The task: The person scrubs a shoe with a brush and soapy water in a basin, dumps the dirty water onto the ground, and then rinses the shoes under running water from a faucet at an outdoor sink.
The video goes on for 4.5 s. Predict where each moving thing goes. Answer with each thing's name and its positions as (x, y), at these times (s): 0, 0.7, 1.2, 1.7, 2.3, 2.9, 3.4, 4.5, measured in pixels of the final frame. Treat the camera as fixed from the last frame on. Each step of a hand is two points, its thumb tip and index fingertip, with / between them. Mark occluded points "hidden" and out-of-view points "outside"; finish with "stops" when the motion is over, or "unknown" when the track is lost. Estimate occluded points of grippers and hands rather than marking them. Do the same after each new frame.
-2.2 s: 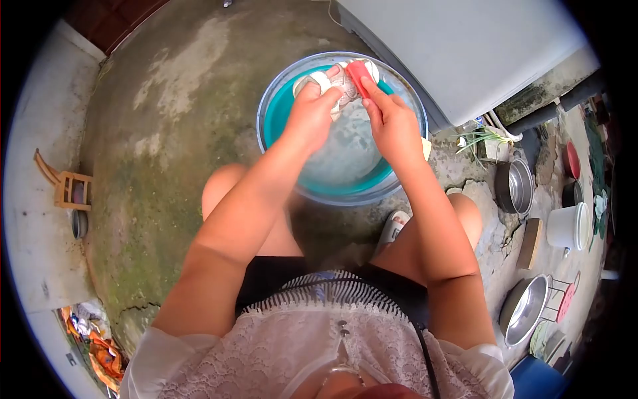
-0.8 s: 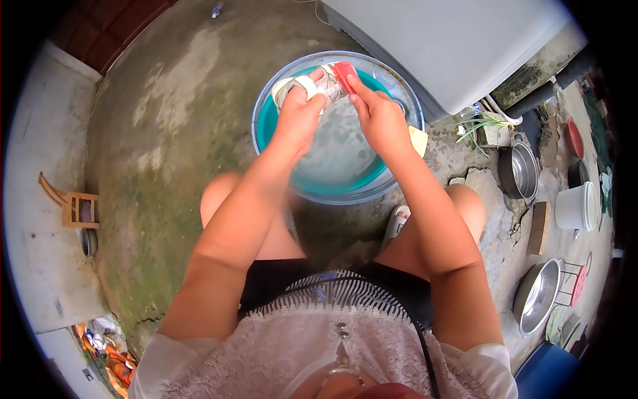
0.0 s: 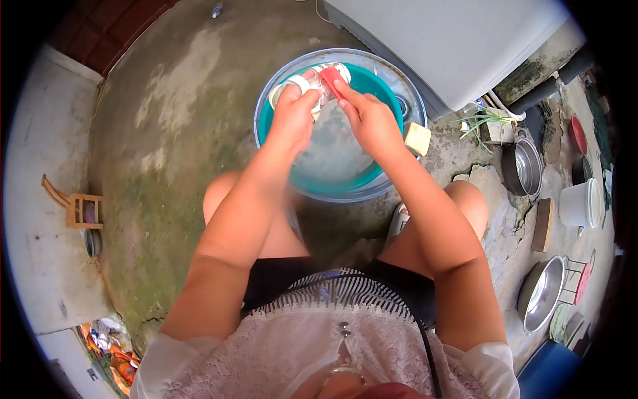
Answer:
white child's sandal: (309, 86) (318, 135) (328, 99) (319, 98) (342, 83) (329, 97) (348, 90) (329, 94)
red scrub brush: (333, 83) (326, 142) (353, 70) (336, 76) (366, 67) (370, 106) (372, 139) hidden
left hand: (317, 91)/(317, 74) (313, 121)/(320, 120) (308, 90)/(320, 90) (306, 78)/(328, 81) (303, 65)/(329, 76) (309, 82)/(332, 84) (320, 74)/(328, 81) (315, 85)/(330, 87)
right hand: (342, 107)/(341, 87) (320, 140)/(317, 123) (360, 101)/(351, 84) (334, 140)/(331, 85) (344, 113)/(361, 87) (322, 120)/(331, 91) (353, 95)/(346, 105) (343, 118)/(340, 104)

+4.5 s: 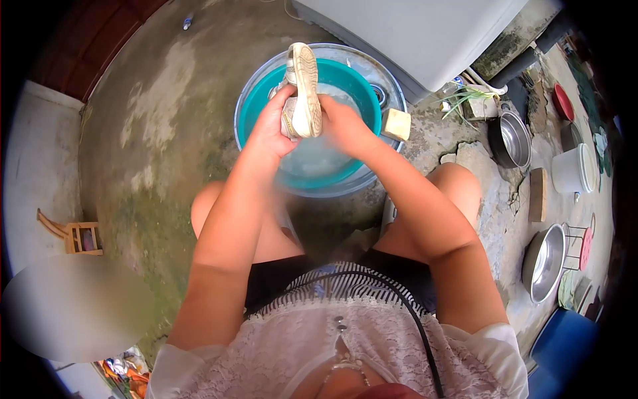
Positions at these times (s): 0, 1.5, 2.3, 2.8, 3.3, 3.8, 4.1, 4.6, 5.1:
white child's sandal: (301, 92) (291, 85) (247, 61) (278, 44) (245, 112) (382, 71) (592, 107) hidden hidden
white child's sandal: hidden (326, 53) (250, 97) (262, 69) (224, 110) (348, 44) (586, 85) hidden hidden
red scrub brush: hidden (280, 108) (234, 105) (236, 50) (242, 143) (369, 110) (589, 89) hidden hidden
teal plastic basin: (311, 124) (311, 124) (312, 125) (311, 122) (309, 130) (434, 161) (580, 192) hidden hidden
left hand: (286, 85)/(302, 85) (282, 72)/(290, 76) (227, 83)/(241, 78) (251, 66)/(248, 58) (212, 103)/(224, 107) (337, 23)/(355, 48) (586, 73)/(580, 85) unknown
right hand: (317, 113)/(313, 99) (334, 15)/(330, 18) (362, 129)/(377, 133) (360, 144)/(354, 146) (358, 153)/(351, 154) (511, 216)/(494, 216) (607, 253)/(594, 248) unknown

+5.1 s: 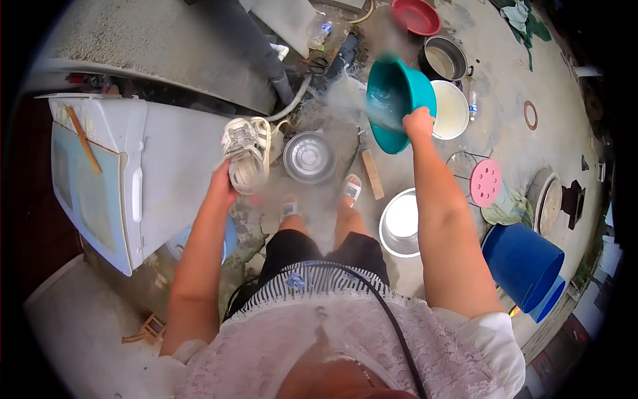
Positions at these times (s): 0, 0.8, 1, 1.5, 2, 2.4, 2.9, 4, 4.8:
white child's sandal: (262, 142) (332, 29) outside outside outside outside outside hidden outside
white child's sandal: (243, 155) (312, 43) (332, 2) outside outside outside outside outside outside
red scrub brush: (252, 196) (312, 28) outside outside hidden hidden hidden hidden hidden
teal plastic basin: (399, 105) (473, 40) (474, 49) outside outside hidden hidden outside outside
left hand: (229, 155)/(241, 152) (303, 35)/(307, 34) outside outside outside outside outside unknown
right hand: (413, 118)/(421, 116) (495, 71)/(492, 70) (496, 71)/(493, 73) outside outside unknown

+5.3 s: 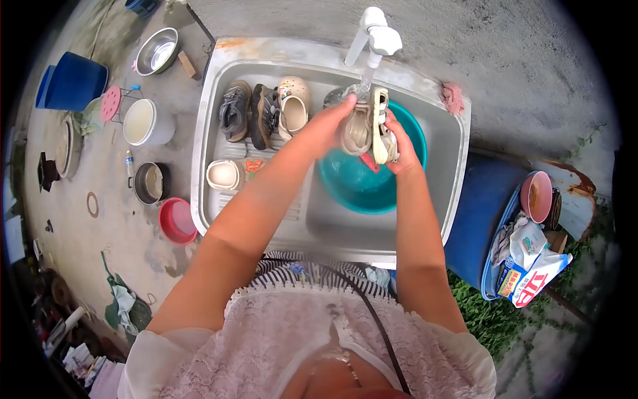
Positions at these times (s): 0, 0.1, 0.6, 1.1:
white child's sandal: (383, 126) (366, 119) (355, 111) (348, 116)
white child's sandal: (354, 123) (343, 115) (338, 120) (336, 132)
left hand: (352, 96)/(369, 110) (344, 92)/(357, 97) (336, 94)/(330, 100) (346, 97)/(333, 101)
right hand: (386, 118)/(378, 106) (367, 112)/(367, 99) (361, 92)/(364, 86) (345, 99)/(372, 88)

